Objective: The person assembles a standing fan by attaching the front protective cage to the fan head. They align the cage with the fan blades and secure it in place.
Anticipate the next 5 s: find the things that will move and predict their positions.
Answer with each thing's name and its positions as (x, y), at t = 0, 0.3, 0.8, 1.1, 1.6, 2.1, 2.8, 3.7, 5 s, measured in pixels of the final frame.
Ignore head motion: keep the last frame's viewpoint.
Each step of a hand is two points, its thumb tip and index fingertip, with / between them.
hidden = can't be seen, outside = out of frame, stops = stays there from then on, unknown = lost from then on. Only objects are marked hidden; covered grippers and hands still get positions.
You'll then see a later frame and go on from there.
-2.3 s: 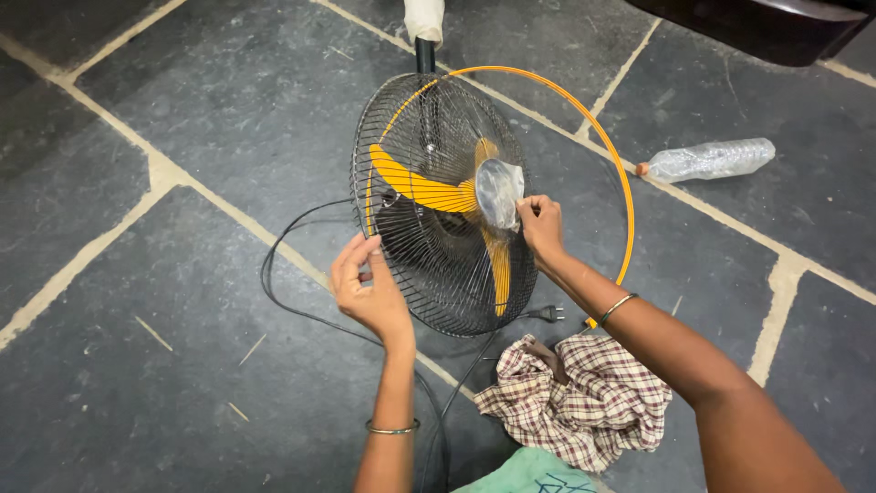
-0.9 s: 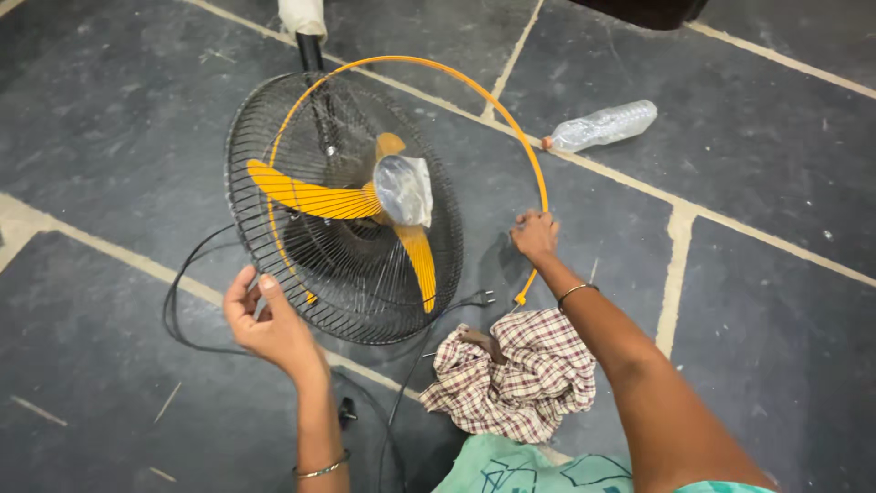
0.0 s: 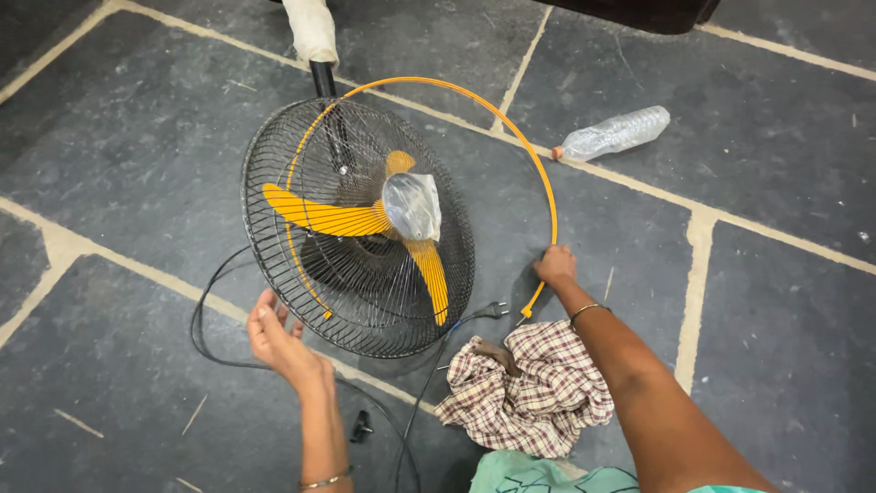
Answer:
yellow plastic rim ring: (418, 79) (409, 80) (381, 75) (371, 80) (294, 65) (269, 42) (284, 68) (320, 64) (298, 60)
left hand: (263, 311)/(270, 297) (301, 301)/(295, 298) (333, 300)/(314, 290) (319, 298)/(310, 286) (192, 241)/(209, 238) (175, 275)/(205, 269) (193, 290)/(223, 284) (202, 305)/(230, 289) (234, 321)/(257, 308)
right hand: (534, 261)/(545, 253) (541, 254)/(543, 247) (534, 265)/(546, 238) (521, 265)/(534, 241) (490, 283)/(497, 254) (465, 310)/(464, 307) (457, 323)/(454, 318) (458, 329)/(458, 319) (459, 334)/(456, 316)

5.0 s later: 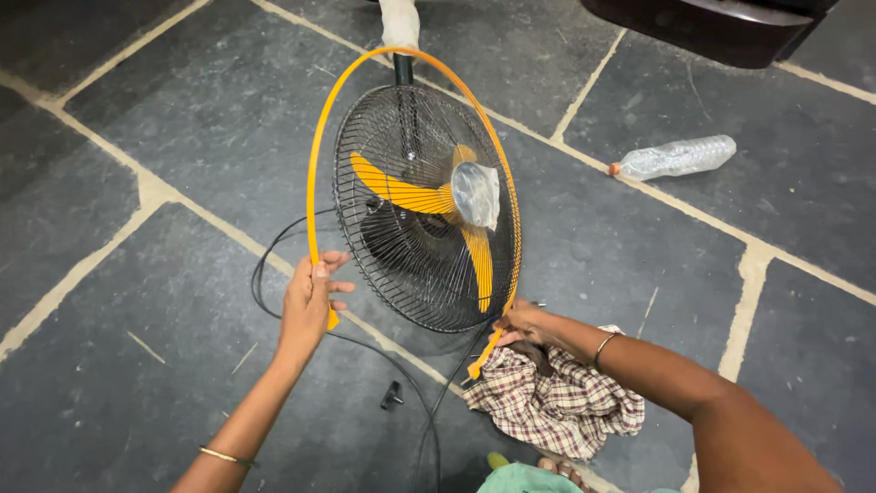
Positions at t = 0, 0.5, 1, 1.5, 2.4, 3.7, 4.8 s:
yellow plastic rim ring: (404, 51) (405, 57) (410, 92) (410, 100) (408, 106) (407, 67) (407, 95)
left hand: (321, 264)/(337, 259) (326, 265)/(343, 260) (350, 289)/(362, 287) (377, 302)/(382, 301) (368, 297)/(376, 300) (358, 277)/(362, 275) (376, 298)/(374, 290)
right hand: (498, 325)/(496, 309) (494, 318)/(488, 309) (494, 317)/(490, 310) (487, 322)/(484, 318) (492, 322)/(490, 316) (500, 314)/(491, 326) (465, 332)/(471, 331)

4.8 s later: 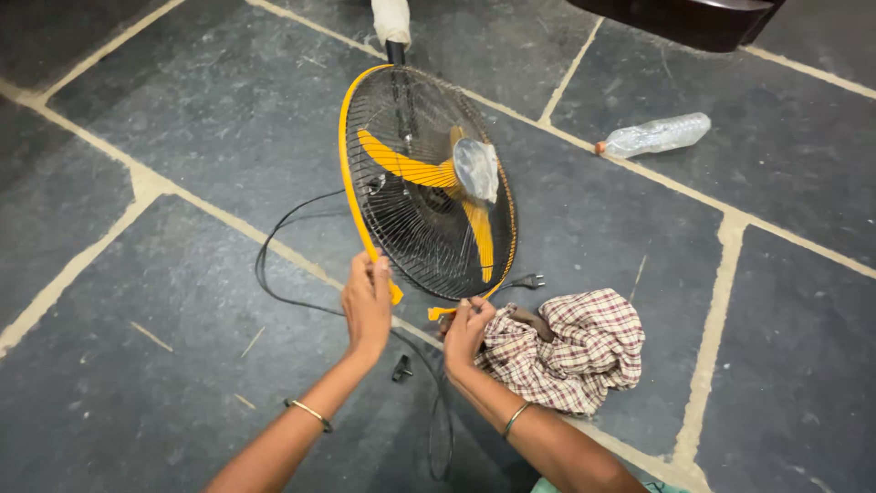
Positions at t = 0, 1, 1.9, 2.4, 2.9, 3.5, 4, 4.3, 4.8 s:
black wire front fan cage: (433, 183) (433, 183) (433, 183) (429, 173) stops
yellow plastic rim ring: (404, 68) (396, 65) (398, 63) (392, 61) (389, 58) (389, 55) (380, 75) stops
left hand: (384, 263)/(380, 257) (404, 274)/(412, 278) (405, 273)/(402, 282) (415, 273)/(401, 282) (421, 277)/(402, 281) (408, 270)/(402, 280) (384, 259)/(382, 265) (388, 260)/(383, 259) (388, 256)/(378, 255)
right hand: (465, 300)/(470, 299) (442, 301)/(446, 297) (434, 302)/(442, 299) (432, 298)/(446, 302) (441, 295)/(438, 289) (439, 299)/(447, 289) (446, 298)/(447, 290) (449, 299)/(444, 287) (448, 292)/(444, 282)

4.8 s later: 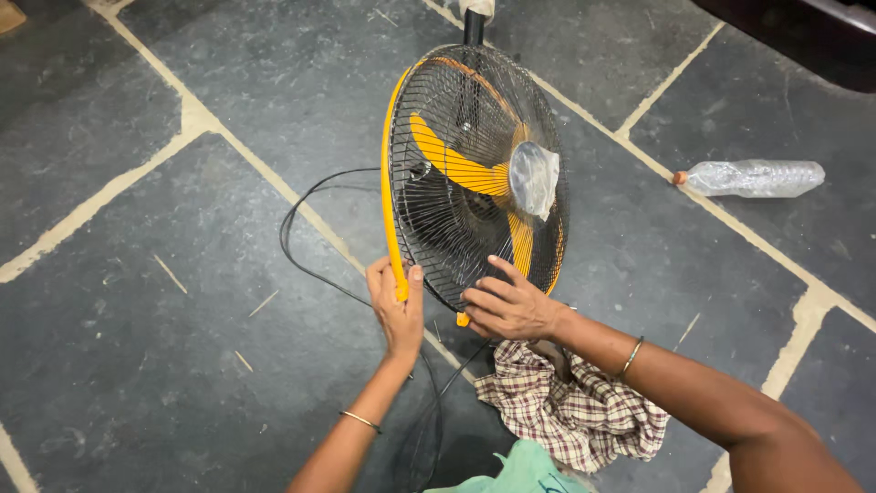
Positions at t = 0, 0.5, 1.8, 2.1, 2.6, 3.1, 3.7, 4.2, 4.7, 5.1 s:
yellow plastic rim ring: (457, 64) (448, 50) (483, 35) (482, 40) (481, 60) (499, 59) (492, 60) (497, 57) (469, 63) (483, 92)
left hand: (416, 268)/(407, 263) (397, 242)/(386, 225) (395, 185)/(378, 162) (396, 191)/(376, 164) (393, 205)/(384, 177) (386, 207)/(378, 179) (401, 214)/(397, 195) (398, 210)/(395, 194) (383, 202)/(383, 188) (383, 204)/(380, 187)
right hand: (472, 319)/(471, 308) (471, 317)/(470, 305) (469, 317)/(468, 302) (481, 262)/(486, 247) (480, 231)/(478, 203) (489, 229)/(478, 205) (493, 212)/(494, 196) (493, 215)/(494, 194) (452, 309)/(463, 297) (440, 362)/(442, 345)

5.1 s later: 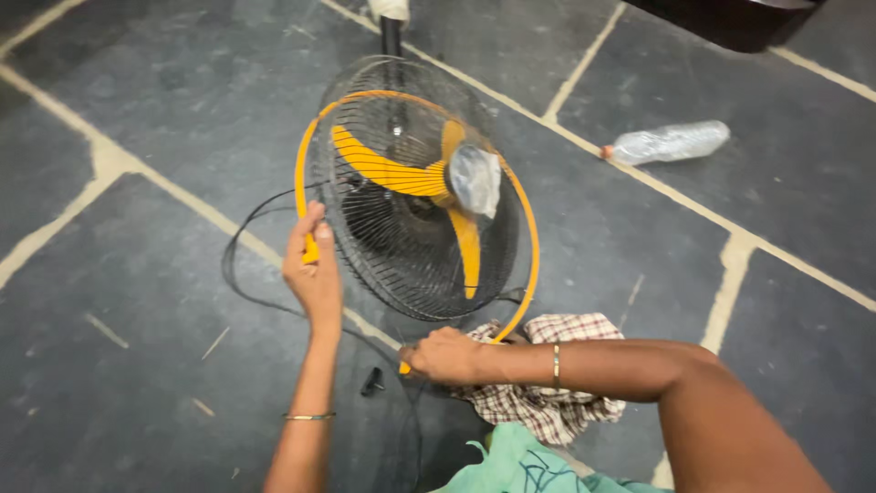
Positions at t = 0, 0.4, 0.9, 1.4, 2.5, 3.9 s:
yellow plastic rim ring: (408, 97) (414, 91) (386, 105) (399, 110) stops
left hand: (323, 227)/(318, 210) (328, 228)/(323, 208) (336, 255)/(334, 231) (357, 271)/(354, 255) (353, 268)/(359, 262) (351, 274)/(353, 266)
right hand: (413, 373)/(412, 355) (375, 372)/(362, 361) (369, 289)/(362, 267) (366, 278)/(369, 269) (378, 256)/(384, 218) (350, 225)/(354, 187)

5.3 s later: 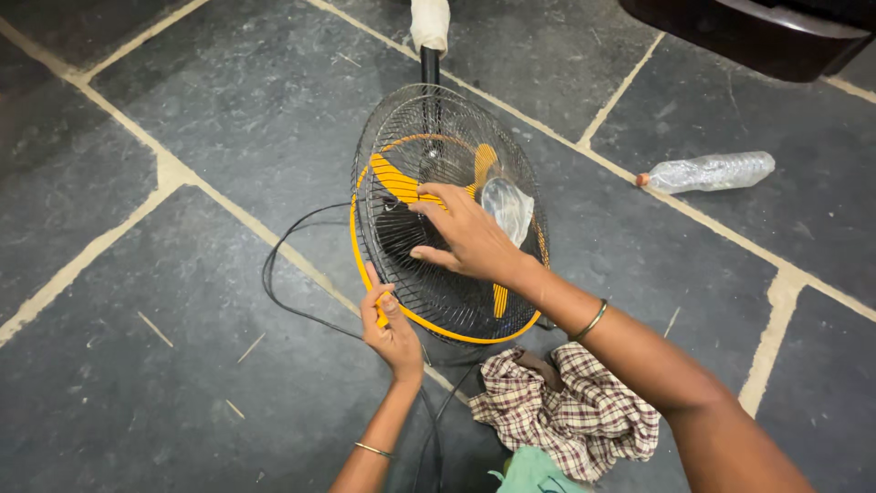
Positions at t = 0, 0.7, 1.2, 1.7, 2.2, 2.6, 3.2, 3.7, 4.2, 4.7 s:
yellow plastic rim ring: (435, 137) (440, 139) (439, 134) (411, 141) (415, 144) (416, 146) (411, 145) (407, 147) (413, 152) (423, 146)
right hand: (414, 257)/(414, 207) (415, 277)/(416, 207) (410, 247)/(414, 180) (414, 251)/(394, 179) (409, 253)/(390, 203) (410, 271)/(408, 223) (433, 300)/(428, 257) (432, 300)/(422, 274) (436, 285)/(431, 243) (416, 260)/(419, 216)

